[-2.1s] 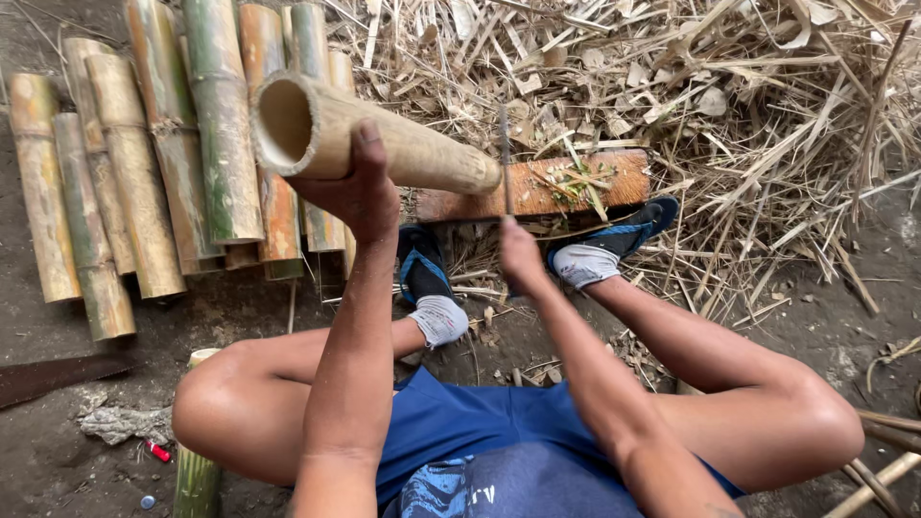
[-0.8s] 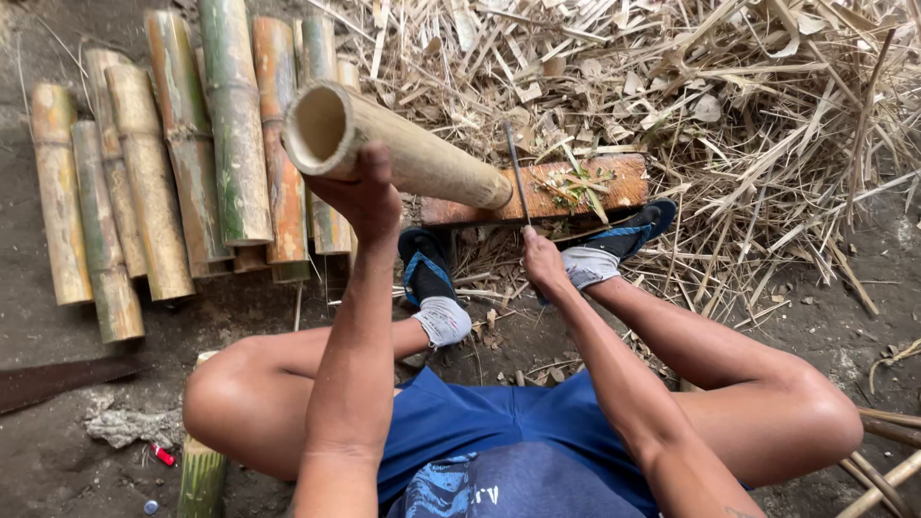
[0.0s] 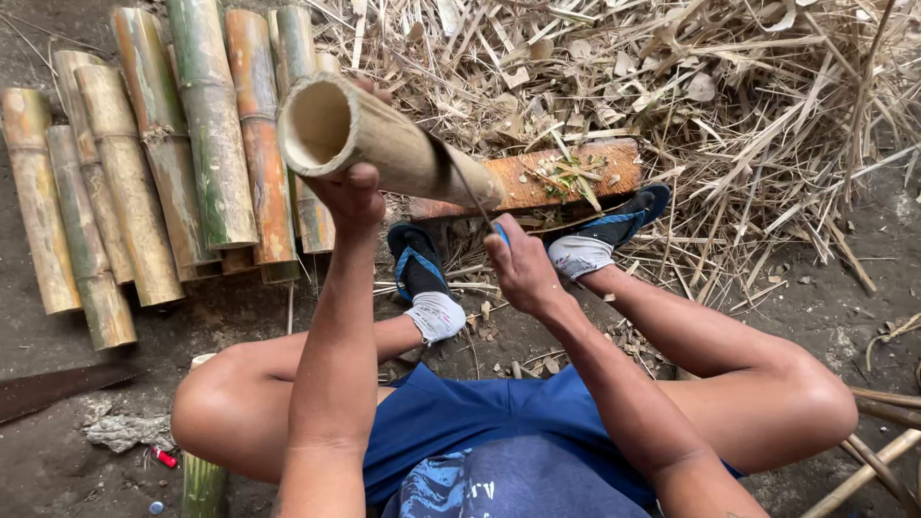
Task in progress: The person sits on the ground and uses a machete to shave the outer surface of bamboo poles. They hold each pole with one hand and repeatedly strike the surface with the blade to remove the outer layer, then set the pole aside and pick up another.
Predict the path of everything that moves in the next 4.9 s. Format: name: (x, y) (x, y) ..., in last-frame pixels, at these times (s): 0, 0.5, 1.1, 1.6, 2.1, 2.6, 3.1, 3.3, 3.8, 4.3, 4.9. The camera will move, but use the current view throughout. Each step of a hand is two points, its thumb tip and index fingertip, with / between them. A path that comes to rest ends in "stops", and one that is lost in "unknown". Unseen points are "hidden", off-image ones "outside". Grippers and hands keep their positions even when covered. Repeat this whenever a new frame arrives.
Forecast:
pale shaved bamboo tube: (391, 150) (384, 152) (361, 162) (363, 147) (371, 150) (364, 156) (349, 160) (355, 165) (361, 170) (362, 154) (342, 164)
machete with blue handle: (452, 163) (493, 167) (468, 166) (466, 148) (477, 162) (461, 154) (493, 200) (492, 201) (490, 194) (481, 174) (492, 200)
left hand: (358, 177)/(324, 88) (352, 178)/(315, 100) (353, 182)/(258, 120) (364, 161)/(273, 111) (363, 171)/(288, 102) (341, 188)/(311, 92) (314, 156)/(219, 137) (333, 191)/(284, 118) (348, 182)/(284, 122) (355, 158)/(264, 129) (295, 159)/(227, 138)
right hand: (497, 241)/(504, 249) (508, 236)/(508, 248) (495, 243)/(498, 251) (493, 222)/(491, 235) (500, 238)/(503, 256) (494, 237)/(501, 252) (510, 244)/(512, 264) (498, 251)/(506, 258) (499, 221)/(500, 255) (493, 207)/(491, 231) (506, 243)/(507, 261)

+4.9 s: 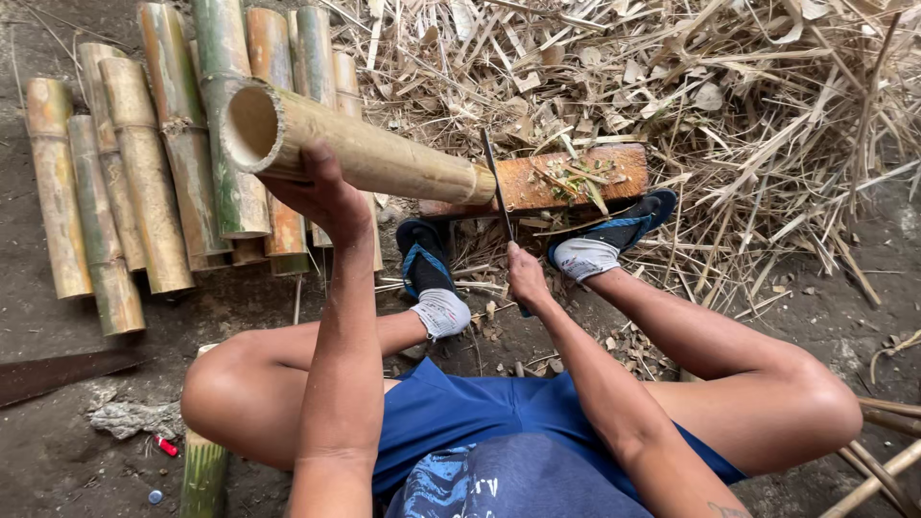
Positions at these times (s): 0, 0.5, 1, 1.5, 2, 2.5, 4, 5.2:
pale shaved bamboo tube: (360, 152) (366, 138) (378, 143) (378, 139) (366, 141) (371, 149) (352, 102) (339, 101)
machete with blue handle: (501, 199) (427, 162) (449, 162) (448, 154) (501, 193) (508, 192) (464, 161) (464, 160)
left hand: (316, 145)/(250, 124) (349, 134)/(264, 112) (352, 154)/(293, 101) (344, 165)/(313, 80) (331, 145)/(263, 104) (319, 145)/(274, 98) (362, 94)/(303, 84) (361, 112)/(299, 104)
right hand: (514, 242)/(514, 260) (477, 246)/(479, 249) (485, 232)/(484, 250) (492, 233)/(494, 251) (515, 233)/(518, 262) (521, 234)/(519, 260) (487, 216)/(493, 214) (483, 214)/(491, 210)

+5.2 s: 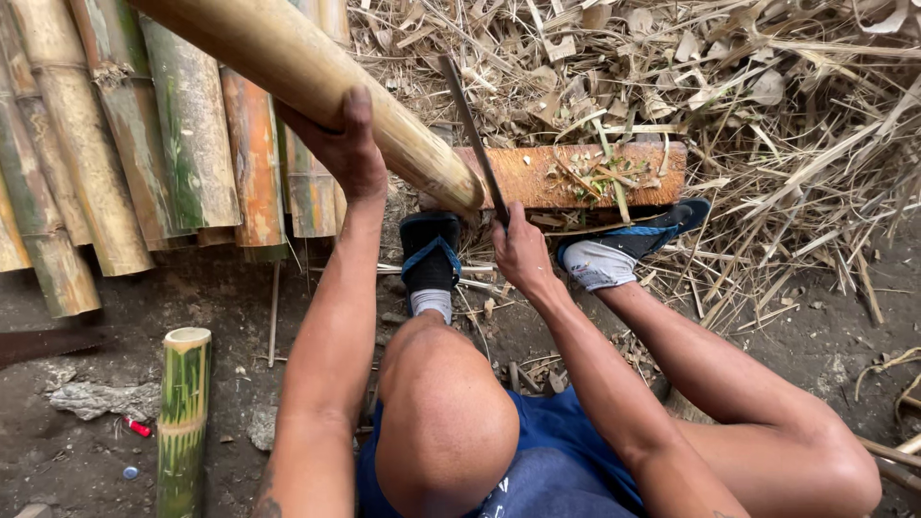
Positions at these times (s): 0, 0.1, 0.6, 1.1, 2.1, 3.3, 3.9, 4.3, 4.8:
pale shaved bamboo tube: (328, 83) (320, 85) (331, 83) (318, 86) (296, 88) (318, 84) (305, 90) (287, 89) (291, 87)
machete with blue handle: (479, 152) (482, 140) (478, 124) (487, 143) (489, 166) (496, 118) (489, 124) (495, 162) (488, 158)
left hand: (358, 107)/(274, 78) (358, 104)/(266, 81) (370, 110)/(274, 84) (363, 112)/(275, 80) (341, 110)/(253, 90) (363, 111)/(271, 82) (352, 117)/(265, 89) (342, 116)/(245, 98) (345, 103)/(247, 81)
right hand: (497, 220)/(506, 215) (504, 218)/(509, 216) (502, 202)/(505, 201) (505, 214)/(510, 211) (497, 225)/(509, 217) (509, 208)/(514, 209) (505, 210)/(507, 210) (505, 230)/(515, 224) (499, 215)/(504, 206)

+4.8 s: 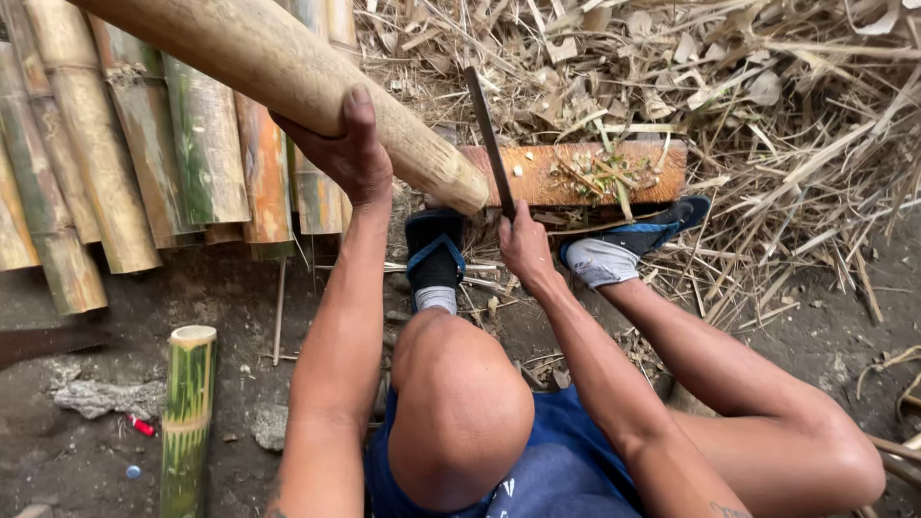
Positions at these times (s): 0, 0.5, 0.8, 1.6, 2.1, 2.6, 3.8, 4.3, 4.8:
pale shaved bamboo tube: (305, 81) (300, 87) (301, 87) (297, 78) (302, 76) (290, 88) (293, 92) (302, 86) (324, 73)
machete with blue handle: (492, 155) (495, 148) (498, 126) (506, 172) (489, 138) (495, 155) (490, 158) (516, 123) (498, 111)
left hand: (358, 96)/(261, 76) (353, 107)/(260, 88) (346, 112)/(258, 94) (341, 118)/(256, 81) (358, 106)/(262, 88) (338, 118)/(262, 83) (346, 118)/(255, 96) (355, 109)/(258, 91) (372, 87)/(269, 64)
right hand: (503, 211)/(508, 203) (503, 212)/(512, 211) (509, 206)/(514, 208) (513, 228)/(524, 224) (508, 210)/(509, 208) (506, 212)/(517, 205) (507, 227)/(509, 216) (524, 216)/(530, 212) (512, 196)/(515, 199)

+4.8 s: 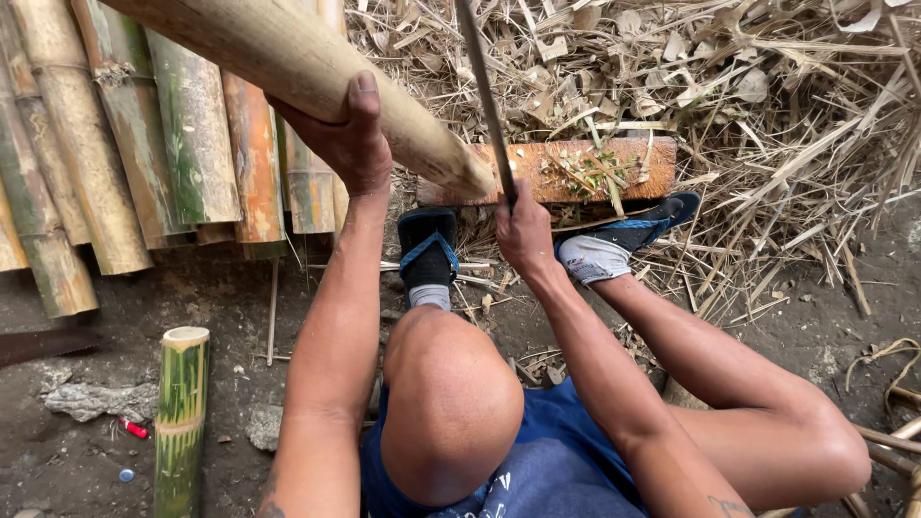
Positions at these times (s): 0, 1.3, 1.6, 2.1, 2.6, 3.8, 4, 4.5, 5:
pale shaved bamboo tube: (314, 72) (325, 77) (332, 67) (325, 71) (325, 67) (320, 74) (327, 68) (320, 92) (311, 79)
machete with blue handle: (489, 109) (516, 167) (526, 160) (518, 149) (519, 127) (523, 120) (500, 153) (504, 166) (518, 122)
left hand: (362, 86)/(258, 63) (431, 125)/(336, 90) (435, 115)/(337, 77) (423, 111)/(330, 80) (421, 118)/(325, 82) (415, 131)/(365, 85) (424, 134)/(367, 82) (421, 159)/(359, 100) (431, 144)/(341, 104)
right hand: (505, 194)/(507, 197) (522, 233)/(529, 216) (531, 228)/(540, 222) (526, 207)/(531, 205) (527, 207)/(530, 199) (530, 203)/(537, 204) (521, 213)/(523, 207) (517, 220)/(524, 211) (527, 211)/(533, 207)

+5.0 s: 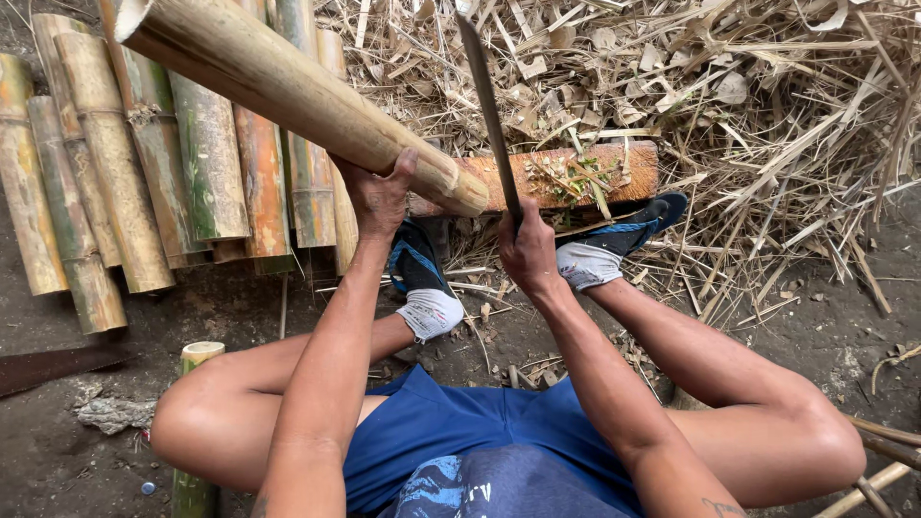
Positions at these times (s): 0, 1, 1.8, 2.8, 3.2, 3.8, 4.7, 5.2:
machete with blue handle: (495, 132) (498, 128) (490, 172) (489, 144) (497, 119) (478, 162) (481, 149) (494, 166)
left hand: (412, 155)/(331, 125) (413, 160)/(355, 123) (399, 165)/(348, 127) (397, 152)/(336, 125) (402, 159)/(349, 129) (401, 166)/(349, 134) (409, 157)/(328, 127) (408, 162)/(326, 133)

